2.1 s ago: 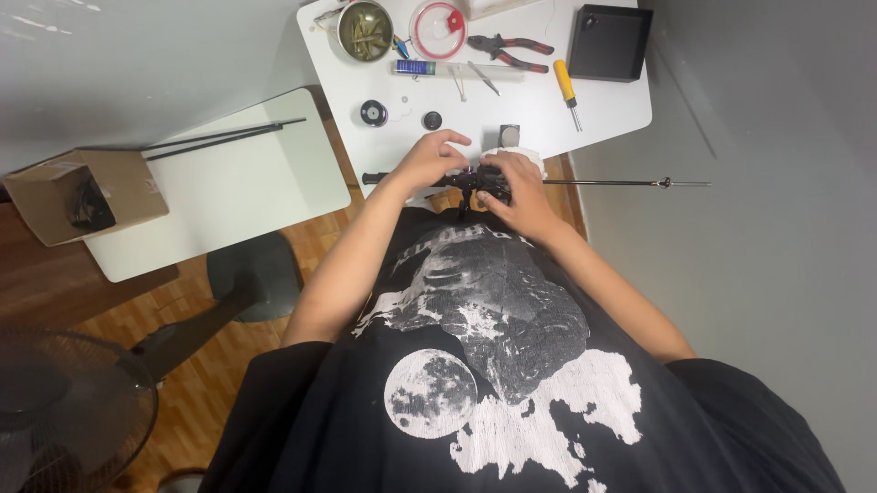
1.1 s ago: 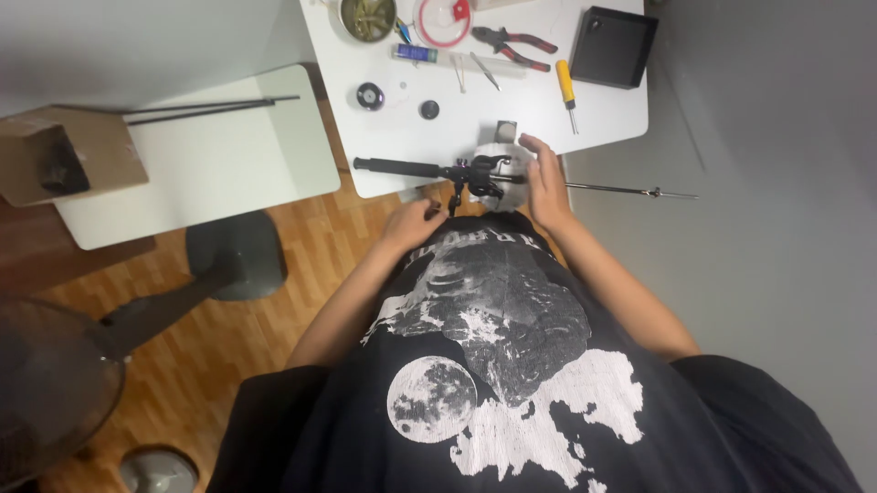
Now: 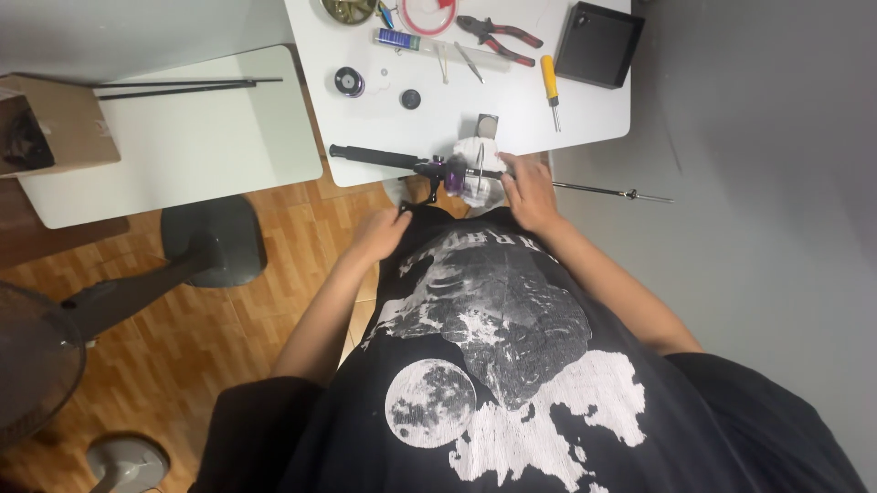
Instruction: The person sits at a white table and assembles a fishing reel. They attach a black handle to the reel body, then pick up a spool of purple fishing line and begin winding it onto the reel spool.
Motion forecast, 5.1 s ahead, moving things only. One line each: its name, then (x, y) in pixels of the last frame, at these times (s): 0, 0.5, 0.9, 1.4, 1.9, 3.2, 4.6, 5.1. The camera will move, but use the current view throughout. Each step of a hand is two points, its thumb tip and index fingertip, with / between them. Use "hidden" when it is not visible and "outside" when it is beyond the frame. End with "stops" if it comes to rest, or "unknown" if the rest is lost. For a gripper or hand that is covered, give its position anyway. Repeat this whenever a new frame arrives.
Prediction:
left hand: (409, 212)/(397, 227) (452, 233)/(434, 245) (421, 211)/(407, 222) (419, 216)/(397, 233) (464, 226)/(444, 235) (460, 240)/(440, 240) (442, 238)/(423, 244) (422, 233)/(406, 242)

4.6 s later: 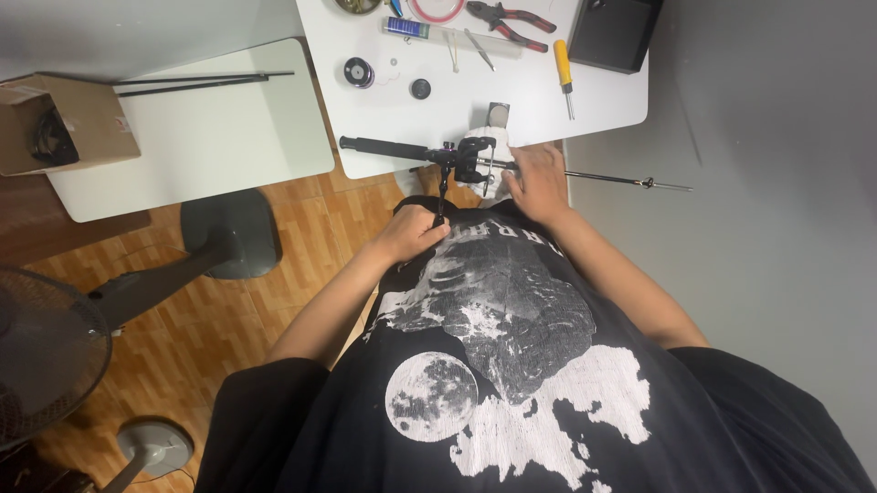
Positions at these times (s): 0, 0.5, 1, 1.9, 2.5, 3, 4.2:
black and purple fishing reel: (462, 159) (462, 163) (462, 163) (470, 166) (480, 176) (483, 180) (485, 169)
left hand: (449, 228)/(430, 234) (429, 223)/(413, 232) (428, 223)/(411, 233) (423, 220)/(409, 227) (439, 213)/(429, 211) (466, 201)/(458, 196) (444, 205)/(440, 198)
right hand: (505, 174)/(511, 148) (504, 175)/(510, 149) (504, 175)/(510, 150) (519, 170)/(523, 141) (503, 157)/(499, 137) (503, 164)/(492, 157) (521, 164)/(512, 140)

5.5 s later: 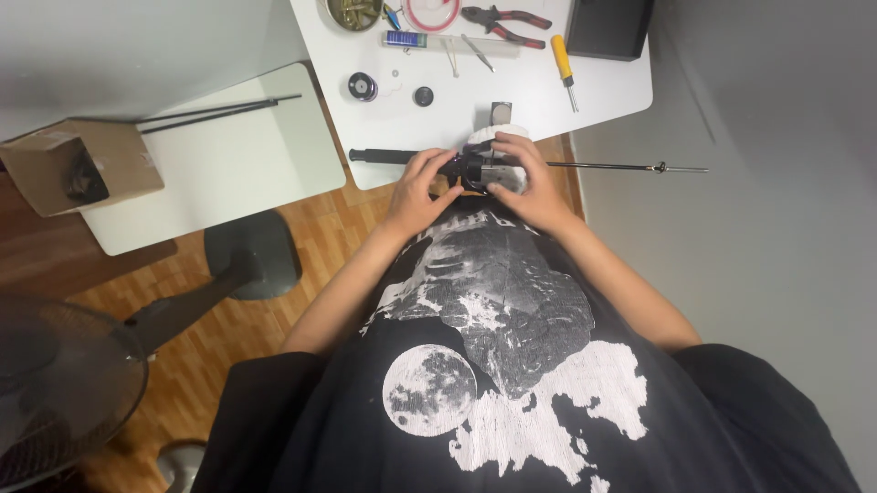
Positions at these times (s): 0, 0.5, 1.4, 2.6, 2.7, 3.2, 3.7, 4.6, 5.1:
black and purple fishing reel: (466, 171) (447, 151) (473, 146) stops
purple and black reel spool: (362, 86) (362, 86) (319, 28) (336, 57) (339, 70) (370, 82) (377, 67) (440, 55) (436, 50)
cotton swab: (451, 58) (451, 58) (451, 58) (451, 58) (451, 58) (445, 6) outside (459, 12) (433, 1)
left hand: (461, 189)/(453, 150) (428, 168)/(421, 130) (388, 68)/(392, 43) (344, 82)/(341, 50) (347, 94)/(344, 66) (405, 132)/(383, 104) (421, 131)/(393, 92) (478, 120)/(473, 64) (475, 113)/(472, 62)
right hand: (492, 189)/(493, 146) (508, 160)/(514, 124) (520, 152)/(536, 121) (515, 84)/(525, 52) (506, 74)/(511, 46) (461, 46)/(466, 47) (457, 35)/(466, 38) (523, 103)/(519, 94) (520, 100)/(517, 93)

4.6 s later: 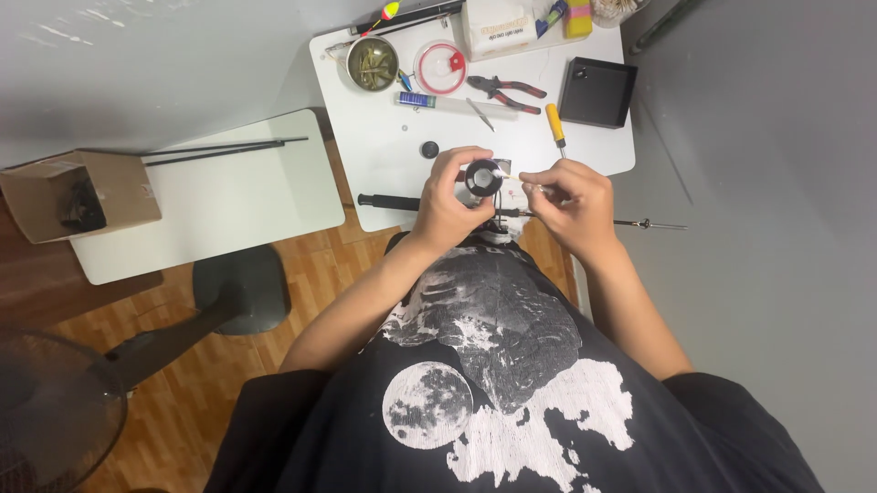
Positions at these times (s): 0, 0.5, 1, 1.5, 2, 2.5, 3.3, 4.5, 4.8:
cotton swab: (518, 178) (508, 177) (510, 178) (507, 184) (498, 201) (501, 185) (493, 192) (505, 196) (506, 199)
left hand: (488, 197)/(487, 153) (486, 191)/(487, 153) (485, 185)/(484, 149) (492, 188)/(485, 146) (505, 185)/(474, 162) stops
right hand: (529, 186)/(525, 179) (527, 184)/(525, 180) (527, 183)/(526, 179) (525, 194)/(526, 189) (517, 212)/(516, 207) (515, 193)/(515, 186) (507, 201)/(505, 194) (522, 200)/(524, 196) (522, 201)/(522, 194)

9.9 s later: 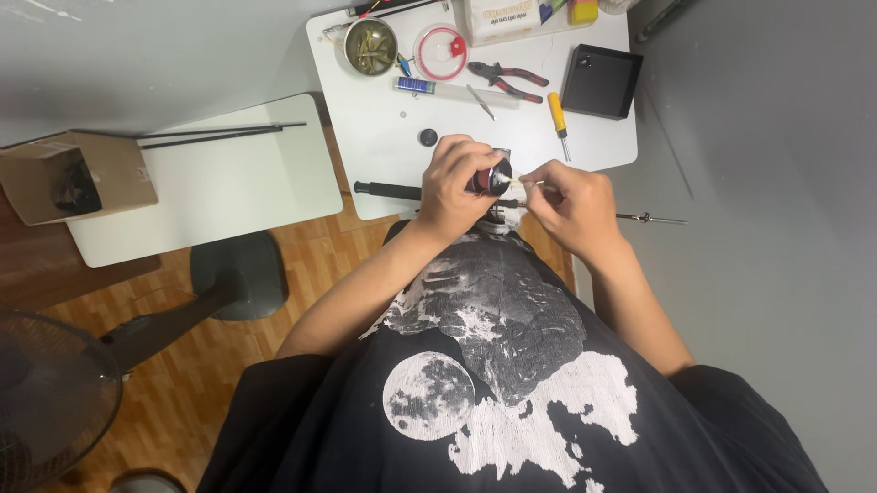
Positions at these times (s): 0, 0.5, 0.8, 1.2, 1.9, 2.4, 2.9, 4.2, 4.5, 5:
left hand: (503, 175)/(495, 158) (504, 180)/(498, 153) (501, 178)/(499, 152) (503, 176)/(498, 156) (509, 189)/(499, 160) (504, 188)/(501, 157) (507, 188)/(499, 156) (491, 180)/(492, 153) (504, 189)/(504, 157) (503, 193)/(502, 159)

